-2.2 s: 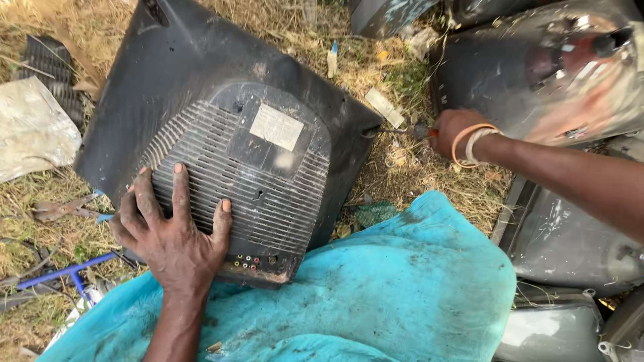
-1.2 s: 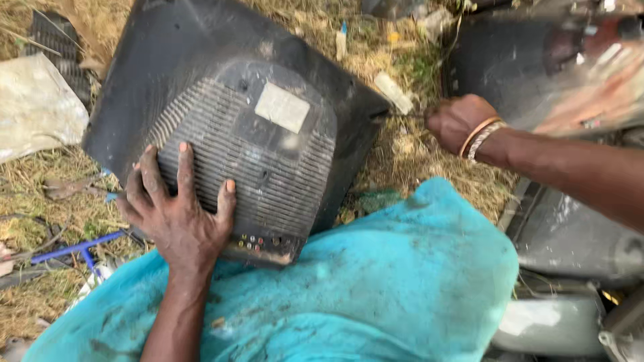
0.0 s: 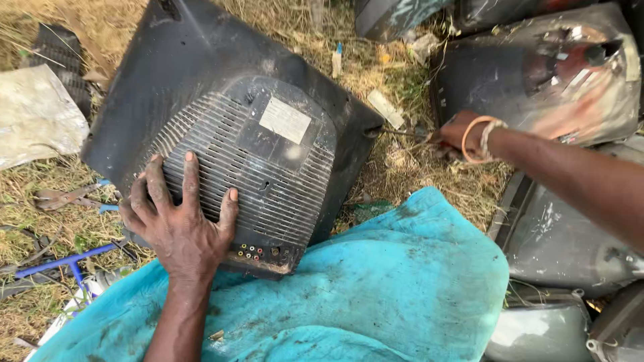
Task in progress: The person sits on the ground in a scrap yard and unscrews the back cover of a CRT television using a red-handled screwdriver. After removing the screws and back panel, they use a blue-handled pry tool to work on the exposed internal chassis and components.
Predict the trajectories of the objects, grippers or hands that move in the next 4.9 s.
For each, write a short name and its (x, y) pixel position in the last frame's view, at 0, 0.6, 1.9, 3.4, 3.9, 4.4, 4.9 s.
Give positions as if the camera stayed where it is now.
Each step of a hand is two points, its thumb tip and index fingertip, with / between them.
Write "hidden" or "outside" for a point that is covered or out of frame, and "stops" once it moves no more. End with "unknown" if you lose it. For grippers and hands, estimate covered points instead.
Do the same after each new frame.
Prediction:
red-handled screwdriver: (433, 137) (428, 137) (418, 127) (422, 123) stops
right hand: (431, 143)/(436, 145) (431, 139)/(434, 142) (433, 141)/(428, 133) (424, 126)/(437, 129) (447, 119)/(460, 116) (438, 124)/(441, 119) (402, 113)/(412, 112)

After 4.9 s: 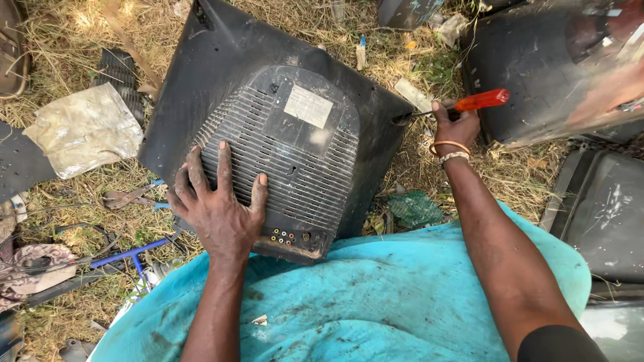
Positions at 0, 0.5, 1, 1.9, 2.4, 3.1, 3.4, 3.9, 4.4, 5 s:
black plastic TV back cover: (277, 133) (277, 133) (277, 133) (277, 133) (277, 133) (277, 133) (277, 133) (261, 141) (267, 161) (289, 140)
red-handled screwdriver: (458, 106) (461, 105) (458, 108) (473, 98) (452, 101) (419, 116) (422, 74) (317, 50) (359, 89) (432, 67)
left hand: (263, 177)/(225, 145) (263, 178)/(223, 147) (262, 179)/(222, 148) (262, 179)/(223, 149) (267, 177)/(227, 146) (268, 181)/(227, 150) (271, 175)/(220, 143) (275, 162)/(219, 130) (238, 197)/(216, 180) (221, 204)/(224, 182)
right hand: (431, 99)/(443, 97) (435, 103)/(452, 94) (427, 107)/(439, 98) (448, 97)/(461, 83) (434, 88)/(439, 90) (405, 106)/(415, 108) (399, 61)/(406, 66) (276, 48)/(320, 57) (332, 91)/(355, 90) (415, 71)/(417, 72)

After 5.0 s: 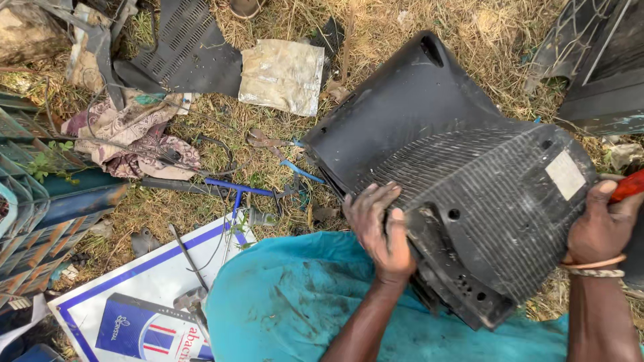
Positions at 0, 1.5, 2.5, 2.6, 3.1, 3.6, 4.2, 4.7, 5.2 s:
black plastic TV back cover: (458, 181) (491, 128) (620, 187) outside outside outside outside outside outside
left hand: (401, 208)/(404, 190) (411, 124)/(368, 123) (640, 249)/(627, 246) outside outside outside outside outside unknown
right hand: (603, 185)/(597, 185) outside (575, 297)/(535, 288) (565, 291)/(521, 276) (546, 319)/(508, 292) (557, 317)/(510, 285) (549, 323)/(503, 296) (549, 329)/(506, 306) (585, 253)/(544, 237)

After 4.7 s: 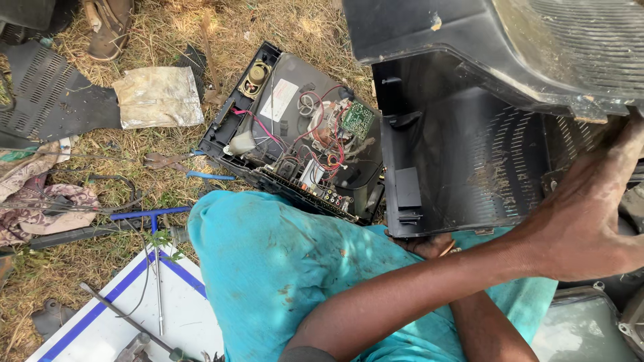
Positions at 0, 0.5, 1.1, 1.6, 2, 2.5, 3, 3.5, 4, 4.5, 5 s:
black plastic TV back cover: (493, 101) (446, 10) outside outside outside hidden hidden hidden hidden hidden hidden
red-handled screwdriver: hidden hidden hidden hidden hidden (449, 302) (437, 302) (459, 303) (588, 258) (398, 255) (441, 243)
left hand: outside/(631, 116) outside/(605, 64) (174, 102)/(166, 91) (205, 120)/(203, 113) (295, 181)/(281, 158) (284, 208)/(271, 174) (275, 216)/(268, 174) (287, 194)/(269, 179) (341, 200)/(336, 175) (333, 219)/(331, 193) (396, 253)/(417, 223)
right hand: (438, 210)/(410, 215) (429, 146)/(407, 153) (295, 176)/(286, 152) (376, 262)/(368, 244) (364, 300)/(358, 281) (479, 271)/(479, 270) (405, 304)/(416, 305) (463, 292)/(475, 300) (560, 295)/(576, 290) (410, 266)/(407, 264) (479, 269)/(470, 255)

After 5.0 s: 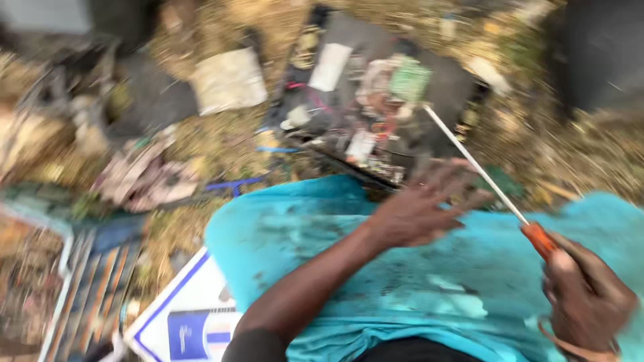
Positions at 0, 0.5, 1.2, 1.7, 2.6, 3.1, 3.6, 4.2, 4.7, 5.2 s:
red-handled screwdriver: (518, 219) (340, 178) (213, 297) (227, 311) stops
blue T-handle wrench: (236, 188) (236, 188) (236, 188) (238, 206) (622, 187) (497, 214) (484, 210) (481, 207) (471, 204) (455, 189)
left hand: (458, 228)/(483, 197) (321, 228)/(351, 206) (212, 295)/(202, 300) (259, 241)/(252, 240) (465, 188)/(488, 177) (475, 211)/(481, 199) (468, 206)/(471, 201) (465, 211)/(473, 195) (465, 209)/(470, 201) (481, 208)/(483, 183)
right hand: (563, 255)/(555, 237) (383, 251)/(367, 217) (469, 184)/(466, 171) (482, 220)/(485, 212) outside (504, 219)/(501, 218) (493, 214)/(490, 213) (465, 201)/(467, 202) (484, 211)/(507, 179) (433, 195)/(447, 187)

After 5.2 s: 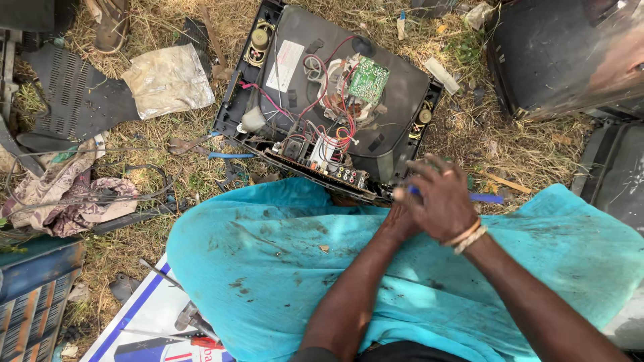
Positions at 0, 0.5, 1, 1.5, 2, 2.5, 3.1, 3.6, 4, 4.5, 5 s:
blue T-handle wrench: (423, 192) (420, 190) (433, 182) (442, 202) (448, 187) (454, 194) (444, 184) (453, 195) (435, 198) (445, 194) (447, 191)
left hand: (447, 208)/(448, 183) (446, 207)/(443, 190) (439, 188)/(433, 181) (448, 196)/(452, 181) (446, 199)/(447, 186) (445, 196)/(446, 189) (444, 200)/(446, 193) (445, 200)/(447, 189) (444, 203)/(447, 190) (442, 197)/(443, 185) (454, 203)/(452, 193)
right hand: (401, 199)/(414, 189) (421, 209)/(430, 190) (426, 222)/(441, 212) (459, 188)/(468, 192) (428, 225)/(442, 208) (453, 202)/(467, 178) (439, 213)/(461, 182) (450, 193)/(466, 191) (436, 222)/(449, 187) (421, 232)/(427, 208) (444, 210)/(451, 188)

